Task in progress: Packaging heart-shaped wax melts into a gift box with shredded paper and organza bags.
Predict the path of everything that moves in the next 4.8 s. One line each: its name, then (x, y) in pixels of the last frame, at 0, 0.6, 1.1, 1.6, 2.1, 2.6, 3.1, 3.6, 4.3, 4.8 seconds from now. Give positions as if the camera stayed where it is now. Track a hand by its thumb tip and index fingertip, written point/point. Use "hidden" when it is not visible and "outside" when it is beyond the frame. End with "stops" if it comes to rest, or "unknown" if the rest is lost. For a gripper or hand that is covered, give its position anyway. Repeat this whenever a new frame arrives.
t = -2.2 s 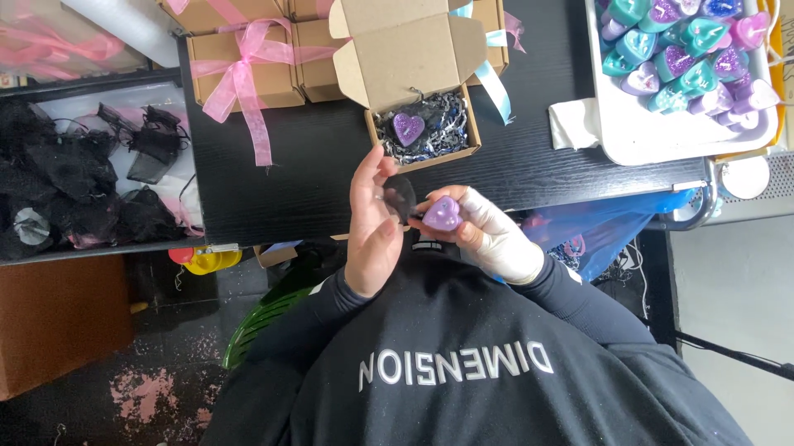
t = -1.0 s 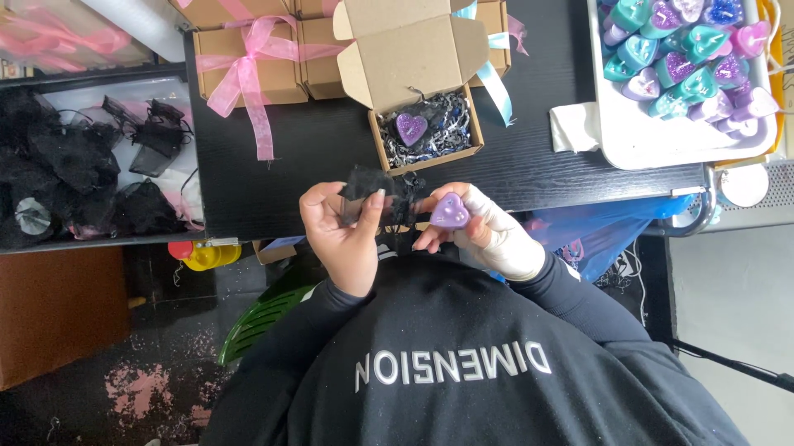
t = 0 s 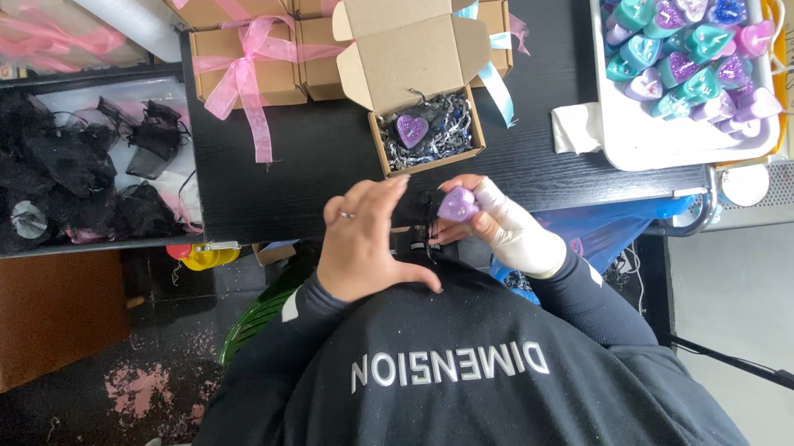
lavender heart wax melt: (458, 204) (486, 197) (497, 182) (478, 203) (444, 209) (441, 207) (452, 206) (435, 208) (424, 202) (432, 198)
black organza bag: (417, 208) (443, 199) (436, 204) (430, 209) (425, 207) (422, 207) (423, 206) (427, 209) (427, 200) (436, 198)
left hand: (439, 280)/(397, 185) (438, 223)/(433, 172) (437, 224)/(435, 164) (427, 221)/(427, 192) (442, 227)/(427, 188) (440, 224)/(428, 186) (443, 226)/(428, 189) (444, 220)/(431, 190) (431, 211)/(424, 178) (453, 224)/(433, 162)
right hand: (485, 215)/(449, 187) (501, 222)/(479, 182) (524, 195)/(484, 168) (499, 220)/(479, 181) (449, 229)/(453, 197) (442, 225)/(448, 186) (454, 229)/(466, 195) (436, 227)/(451, 199) (419, 234)/(440, 203) (455, 194)/(462, 185)

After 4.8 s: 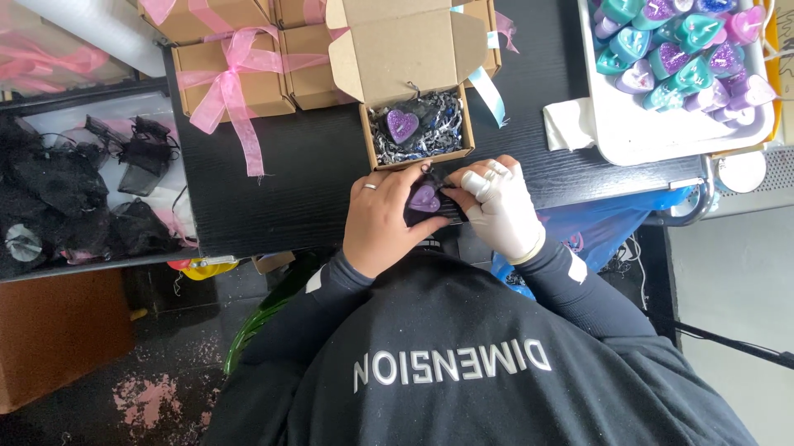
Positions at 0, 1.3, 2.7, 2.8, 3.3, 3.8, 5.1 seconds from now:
left hand: (446, 223)/(423, 163) (389, 183)/(379, 184) (438, 202)/(416, 151) (435, 200)/(413, 152) (442, 222)/(422, 164) (433, 227)/(418, 163) (429, 222)/(406, 158)
right hand: (447, 193)/(454, 184) (485, 183)/(479, 165) (445, 189)/(447, 173) (442, 198)/(444, 165) (459, 187)/(454, 180) (431, 234)/(433, 171) (439, 231)/(431, 177)

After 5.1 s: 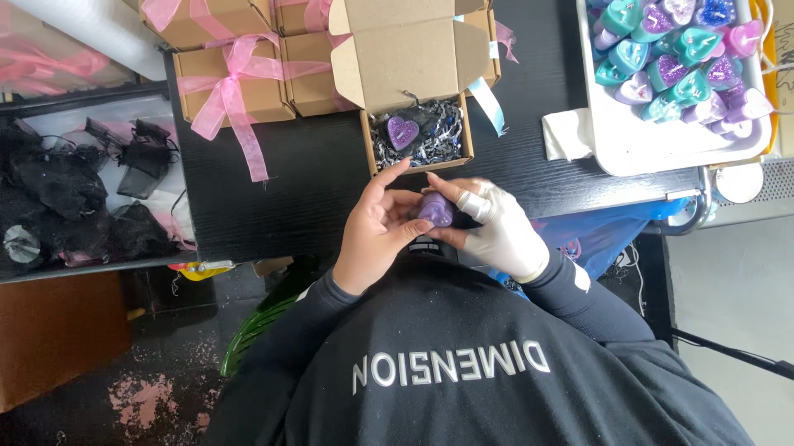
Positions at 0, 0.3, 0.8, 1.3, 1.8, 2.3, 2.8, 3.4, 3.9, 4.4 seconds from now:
lavender heart wax melt: (435, 209) (433, 207) (448, 146) (429, 168) (428, 170) (430, 161) (427, 168) (426, 163) stops
black organza bag: (439, 208) (434, 206) (454, 146) (433, 168) (434, 170) (437, 161) (431, 168) (429, 162) (437, 159) (437, 159)
bagged glittery purple heart wax melt: (402, 133) (402, 133) (402, 133) (395, 163) (398, 163) (400, 162) (401, 168) (402, 166) stops
brown cardboard gift box: (416, 121) (416, 121) (416, 128) (416, 151) stops
left hand: (429, 225)/(407, 162) (431, 226)/(401, 158) (402, 183)/(396, 170) (392, 199)/(389, 191) (401, 184)/(414, 144) (411, 186)/(400, 145) (413, 187)/(398, 158) (410, 185)/(408, 144) (411, 184)/(426, 134) (411, 183)/(428, 146)
right hand: (439, 234)/(431, 181) (439, 225)/(428, 184) (455, 154)/(449, 114) (426, 176)/(418, 146) (432, 175)/(429, 149) (432, 161)/(434, 141) (432, 170)/(428, 141) (430, 179)/(431, 150) (446, 196)/(477, 136) (435, 210)/(449, 177)

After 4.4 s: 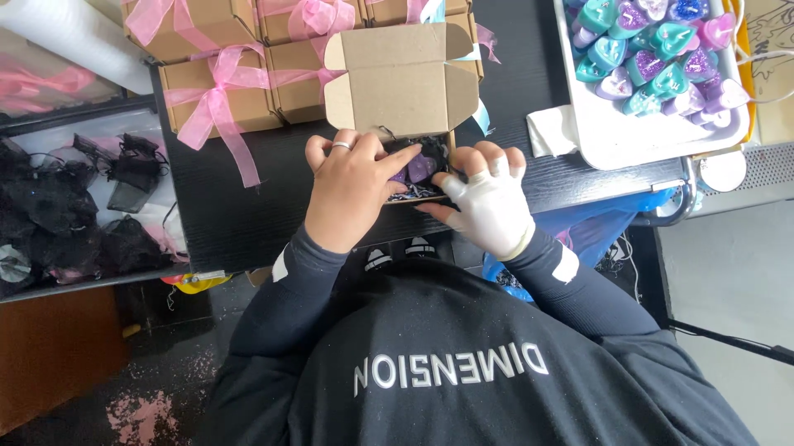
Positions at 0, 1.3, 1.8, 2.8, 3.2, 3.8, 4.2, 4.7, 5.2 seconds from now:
lavender heart wax melt: (421, 168) (421, 168) (421, 168) (431, 178) (430, 185) (423, 182) hidden hidden hidden
black organza bag: (427, 164) (427, 164) (427, 164) (436, 174) (435, 180) (430, 179) hidden hidden hidden
brown cardboard gift box: (404, 151) (406, 146) (406, 151) (414, 178) (414, 183) (412, 181) (415, 197) (407, 203) (403, 203)
left hand: (402, 186)/(417, 148) (396, 187)/(409, 142) (364, 181)/(309, 128) (401, 223)/(360, 145) (398, 224)/(362, 145) (394, 217)/(358, 141) (386, 238)/(380, 164) (395, 233)/(337, 158) (389, 227)/(331, 162)
right hand: (427, 211)/(439, 178) (429, 200)/(440, 185) (426, 204)/(438, 181) (443, 231)/(461, 140) (444, 246)/(461, 155) (443, 251)/(464, 149) (444, 217)/(469, 157) (440, 224)/(470, 148) (437, 224)/(471, 144)

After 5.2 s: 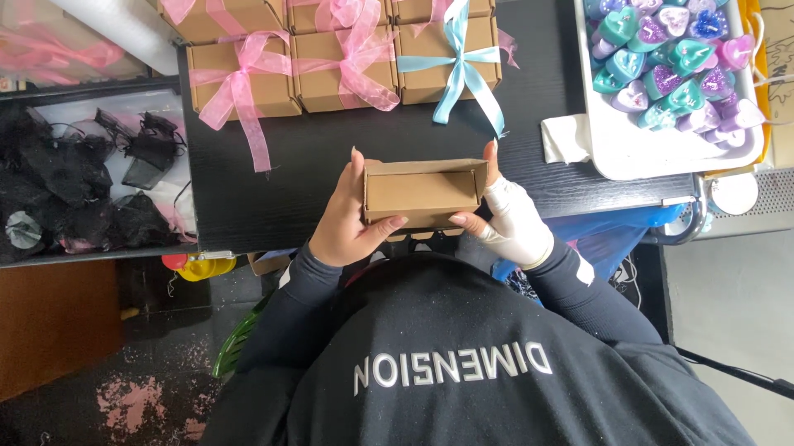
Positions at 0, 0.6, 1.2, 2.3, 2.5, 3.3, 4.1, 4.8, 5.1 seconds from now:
brown cardboard gift box: (422, 195) (430, 197) (467, 193) (494, 178) (494, 178) (490, 182) stops
sheer pink ribbon: hidden hidden hidden (577, 235) (580, 231) (570, 241) (602, 236) (561, 264) (528, 245)
left hand: (406, 219)/(356, 148) (416, 221)/(392, 203) (440, 231)/(425, 136) (457, 216)/(451, 131) (459, 216)/(452, 131) (456, 220)/(450, 137) (453, 229)/(427, 136) (552, 291)/(574, 233) (498, 229)/(494, 236)
right hand: (452, 219)/(493, 141) (466, 220)/(476, 192) (482, 242)/(513, 180) (563, 238)/(563, 234) (565, 237)/(575, 230) (551, 256)/(555, 242) (609, 237)/(628, 224) (576, 283)/(574, 269) (567, 260)/(565, 230)

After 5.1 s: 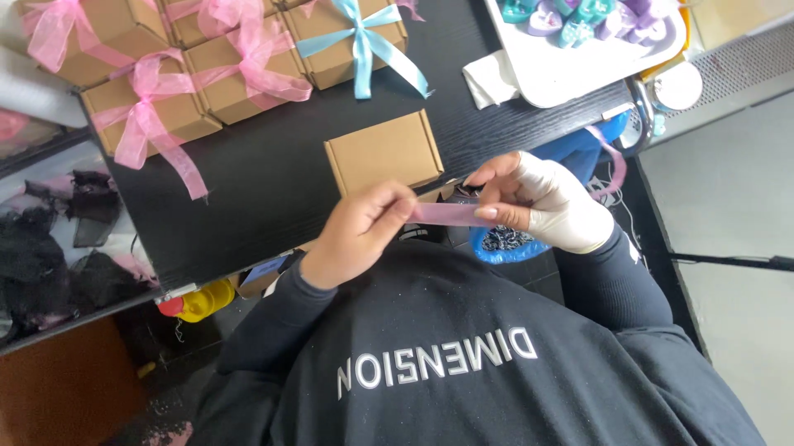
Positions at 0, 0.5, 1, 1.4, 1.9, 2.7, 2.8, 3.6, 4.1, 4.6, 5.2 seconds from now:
brown cardboard gift box: (383, 154) (383, 154) (357, 148) (354, 183) (363, 197) (379, 167) (379, 165) (355, 176) stops
sheer pink ribbon: (447, 214) (375, 217) (354, 211) (351, 252) (407, 183) (420, 154) (420, 154) (409, 172) (441, 133) (463, 123) (472, 151)
left hand: (410, 206)/(414, 214) (311, 239)/(309, 219) (344, 218)/(357, 201) (327, 199)/(347, 192) (328, 195)/(349, 175) (357, 165)/(336, 168) (354, 169)/(326, 161) (429, 175)/(414, 101) (412, 219)/(388, 117) (407, 226)/(411, 153) (406, 228)/(406, 157)
right hand: (488, 219)/(478, 189) (427, 174)/(412, 116) (381, 203)/(383, 104) (397, 234)/(387, 101) (389, 163)/(358, 116) (386, 164)/(381, 94) (385, 162)/(380, 102) (403, 165)/(407, 162) (458, 71)/(424, 120) (484, 58)/(464, 105) (512, 78)/(498, 91)

